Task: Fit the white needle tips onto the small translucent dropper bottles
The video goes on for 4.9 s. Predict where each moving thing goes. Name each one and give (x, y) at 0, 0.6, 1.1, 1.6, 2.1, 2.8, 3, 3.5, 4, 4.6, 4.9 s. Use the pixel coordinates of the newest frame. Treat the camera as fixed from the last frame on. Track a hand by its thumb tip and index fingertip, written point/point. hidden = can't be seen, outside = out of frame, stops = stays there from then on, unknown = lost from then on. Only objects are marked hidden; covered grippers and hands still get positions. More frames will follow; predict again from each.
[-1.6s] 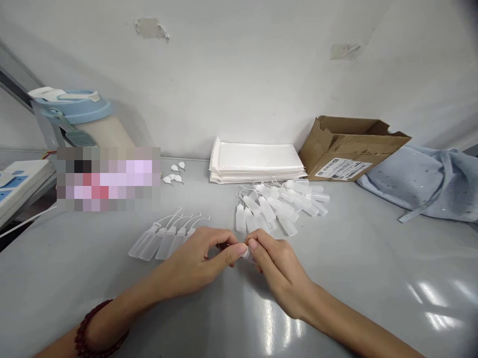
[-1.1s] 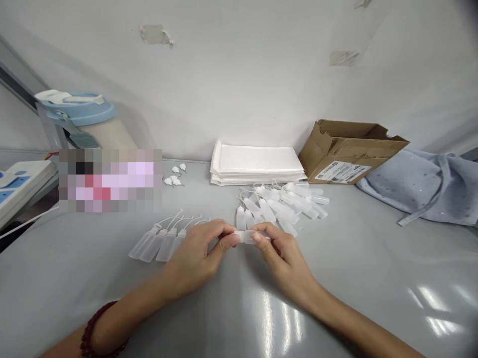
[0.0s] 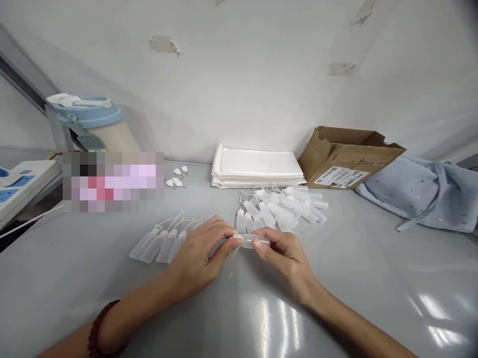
translucent dropper bottle with needle tip: (252, 241) (294, 197) (285, 197) stops
translucent dropper bottle: (188, 248) (188, 248) (188, 248) (188, 248) (192, 249) (264, 242) (262, 252) (253, 269) (251, 277) stops
white needle tip: (178, 184) (178, 184) (177, 187) (175, 190) (192, 192) (232, 237) (234, 237) (234, 254) (235, 264) stops
left hand: (236, 238)/(238, 247) (167, 185)/(178, 181) (171, 193)/(188, 187) (183, 192)/(186, 188) (198, 195)/(206, 195) (239, 241)/(242, 236) (239, 238)/(242, 234) (240, 253)/(245, 258) (242, 266)/(238, 267) (243, 262)/(245, 258) (242, 267)/(240, 269)
right hand: (252, 239)/(248, 253) (282, 211)/(282, 196) (239, 264)/(227, 259) (176, 276)/(185, 234) (190, 266)/(189, 235) (259, 236)/(254, 232) (253, 234)/(248, 250) (243, 248)/(240, 269) (238, 255)/(233, 280) (243, 249)/(244, 274) (241, 251)/(243, 277)

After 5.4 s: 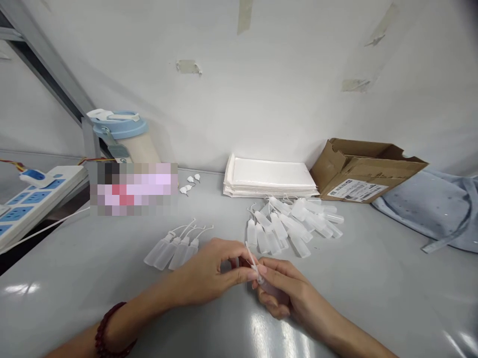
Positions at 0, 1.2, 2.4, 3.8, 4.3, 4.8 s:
translucent dropper bottle: (272, 288) (271, 290) (274, 276) (273, 289) (269, 277) (266, 255)
white needle tip: (254, 271) (253, 272) (261, 259) (261, 279) (258, 269) (251, 256)
left hand: (257, 275)/(259, 278) (254, 273)/(257, 280) (252, 254)/(250, 266) (256, 280)/(267, 282) (259, 264)/(255, 281) (256, 254)/(251, 284)
right hand: (257, 265)/(259, 289) (255, 261)/(258, 286) (265, 256)/(265, 277) (263, 247)/(262, 281) (264, 258)/(260, 266) (274, 259)/(263, 250)

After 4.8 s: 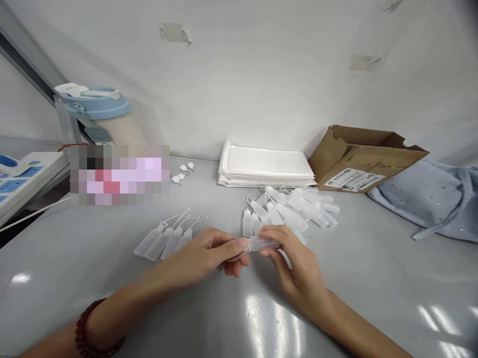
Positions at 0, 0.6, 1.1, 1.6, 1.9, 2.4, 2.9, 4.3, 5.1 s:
translucent dropper bottle: (261, 244) (263, 248) (261, 242) (260, 250) (265, 258) (306, 190) (298, 196) hidden hidden
translucent dropper bottle: (183, 243) (183, 243) (183, 243) (183, 243) (183, 243) (183, 243) (183, 243) (183, 243) (264, 237)
white needle tip: (246, 245) (248, 249) (245, 238) (246, 249) (248, 256) (296, 182) hidden hidden hidden
white needle tip: (176, 179) (176, 179) (176, 179) (176, 179) (176, 179) (176, 179) (176, 179) hidden (227, 224)
left hand: (251, 242)/(245, 272) (247, 255)/(240, 273) (247, 243)/(243, 269) (249, 249)/(239, 273) (247, 259)/(240, 273) (182, 183)/(181, 184) (174, 184)/(176, 181) (171, 190)/(174, 195) (234, 227)/(237, 224)
right hand: (269, 247)/(258, 238) (267, 239)/(261, 259) (264, 253)/(256, 238) (261, 242)/(263, 265) (261, 240)/(267, 270) (310, 202)/(310, 178) (291, 231)/(282, 216) (182, 271)/(192, 233) (257, 247)/(254, 230)

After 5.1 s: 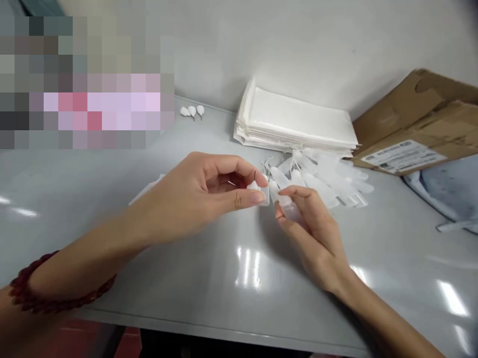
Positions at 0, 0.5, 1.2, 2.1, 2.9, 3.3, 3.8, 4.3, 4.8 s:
translucent dropper bottle: (291, 210) (307, 227) (296, 246) (297, 243) (289, 245) (292, 245) (290, 239) (287, 242) (292, 230)
white needle tip: (255, 188) (283, 209) (298, 228) (302, 230) (302, 236) (295, 230) (298, 231) (290, 237) (292, 220)
left hand: (264, 193)/(264, 190) (274, 210)/(268, 206) (276, 229)/(280, 223) (277, 231)/(282, 222) (275, 231)/(287, 240) (270, 230)/(280, 230) (281, 232)/(274, 226) (276, 237)/(270, 242) (270, 218)/(275, 213)
right hand: (280, 220)/(279, 200) (294, 208)/(290, 219) (281, 206)/(281, 250) (280, 211)/(285, 244) (276, 207)/(284, 248) (283, 206)/(287, 257) (288, 214)/(284, 244) (290, 211)/(275, 240) (284, 202)/(289, 232)

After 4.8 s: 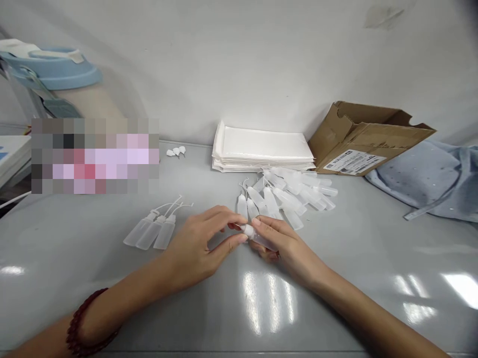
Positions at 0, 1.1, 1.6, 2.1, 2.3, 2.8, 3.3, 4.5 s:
translucent dropper bottle: (262, 240) (256, 240) (258, 237) (257, 225) (257, 226) (265, 236) (260, 233) (245, 231)
white needle tip: (248, 231) (240, 238) (240, 234) (241, 224) (241, 224) (245, 221) (243, 230) (237, 225)
left hand: (242, 232)/(249, 227) (244, 229)/(223, 258) (243, 233)/(232, 253) (237, 219)/(235, 238) (229, 209)/(231, 214) (241, 222)/(234, 245) (243, 234)/(245, 238) (236, 218)/(237, 227)
right hand: (251, 217)/(261, 242) (236, 249)/(242, 237) (244, 238)/(248, 251) (257, 231)/(247, 219) (261, 229)/(250, 221) (271, 233)/(255, 229) (266, 233)/(249, 226) (249, 237)/(243, 225)

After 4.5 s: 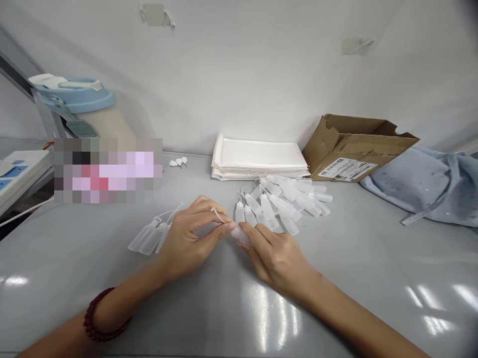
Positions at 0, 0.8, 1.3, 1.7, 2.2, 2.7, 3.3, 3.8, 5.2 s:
translucent dropper bottle: (243, 237) (294, 191) (290, 191) (290, 191) (290, 191) (290, 191) hidden hidden hidden
translucent dropper bottle: (164, 240) (164, 240) (164, 240) (164, 240) (164, 240) (164, 240) (231, 233) (269, 250) (260, 270)
white needle tip: (178, 161) (178, 161) (178, 161) (177, 164) (175, 167) (167, 168) (195, 193) (237, 230) (246, 251)
left hand: (232, 223)/(234, 231) (196, 184)/(194, 192) (190, 177)/(191, 181) (193, 171)/(193, 163) (183, 168)/(182, 168) (176, 167)/(173, 168) (207, 189)/(204, 193) (244, 229)/(241, 230) (247, 252)/(251, 246)
right hand: (245, 241)/(240, 230) (274, 203)/(284, 187) (220, 305)/(226, 304) (221, 298)/(224, 296) (219, 284)/(218, 284) (157, 271)/(172, 222) (233, 249)/(226, 221) (261, 228)/(256, 237) (250, 239)/(248, 266)

